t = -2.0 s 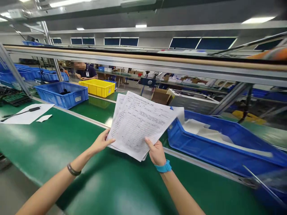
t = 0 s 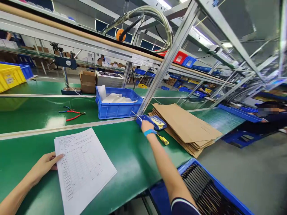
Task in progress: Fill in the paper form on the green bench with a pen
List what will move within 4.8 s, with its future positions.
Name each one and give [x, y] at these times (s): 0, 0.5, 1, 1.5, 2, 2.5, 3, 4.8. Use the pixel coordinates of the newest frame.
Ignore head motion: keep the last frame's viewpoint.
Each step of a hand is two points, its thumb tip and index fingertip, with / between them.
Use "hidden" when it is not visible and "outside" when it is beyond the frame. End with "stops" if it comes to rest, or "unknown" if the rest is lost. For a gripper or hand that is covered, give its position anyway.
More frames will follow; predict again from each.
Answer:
stack of printed paper forms: [84, 168] [87, 165] [87, 162] [84, 165] [83, 164] [83, 164] [83, 165] [74, 159]
black and clear pen: hidden hidden [134, 122] [92, 150] [93, 148] [94, 147] [93, 148] hidden
left hand: [65, 154]/[65, 156] [64, 154]/[64, 159] [62, 159]/[62, 156] [61, 159]/[62, 156] [60, 160]/[61, 158] [62, 161]/[60, 161] [62, 160]/[59, 161] [55, 150]/[65, 147]

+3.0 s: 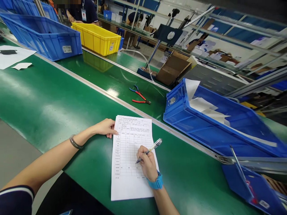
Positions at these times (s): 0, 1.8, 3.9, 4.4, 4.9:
stack of printed paper forms: [132, 156] [131, 147] [140, 152] [129, 137] [134, 133]
black and clear pen: [149, 150] hidden [189, 183] [168, 162] [183, 188]
left hand: [119, 135]/[117, 133] [123, 126]/[127, 126] [121, 122]/[126, 125] unknown

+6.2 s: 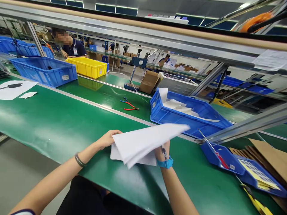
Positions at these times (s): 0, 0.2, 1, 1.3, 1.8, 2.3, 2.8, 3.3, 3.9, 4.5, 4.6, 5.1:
stack of printed paper forms: [143, 143] [133, 145] [134, 150] [134, 146] [134, 145] [132, 144] stops
black and clear pen: [156, 145] [155, 144] [152, 151] [153, 151] [155, 151] [146, 136] [144, 142] stops
left hand: [122, 139]/[122, 136] [120, 128]/[121, 129] [119, 127]/[119, 128] [119, 130]/[117, 132] [120, 133]/[118, 134] stops

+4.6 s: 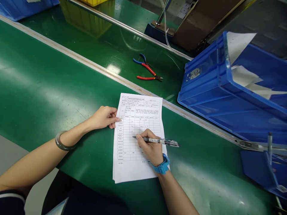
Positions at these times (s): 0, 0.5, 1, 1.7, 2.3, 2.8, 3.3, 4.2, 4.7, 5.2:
black and clear pen: [157, 141] [156, 141] [157, 141] [172, 136] [167, 139] stops
right hand: [138, 134]/[142, 142] [137, 134]/[142, 143] [139, 133]/[144, 143] [154, 128]/[158, 137] [148, 134]/[154, 142] [146, 134]/[153, 143] [146, 134]/[153, 143] [147, 134]/[154, 142] stops

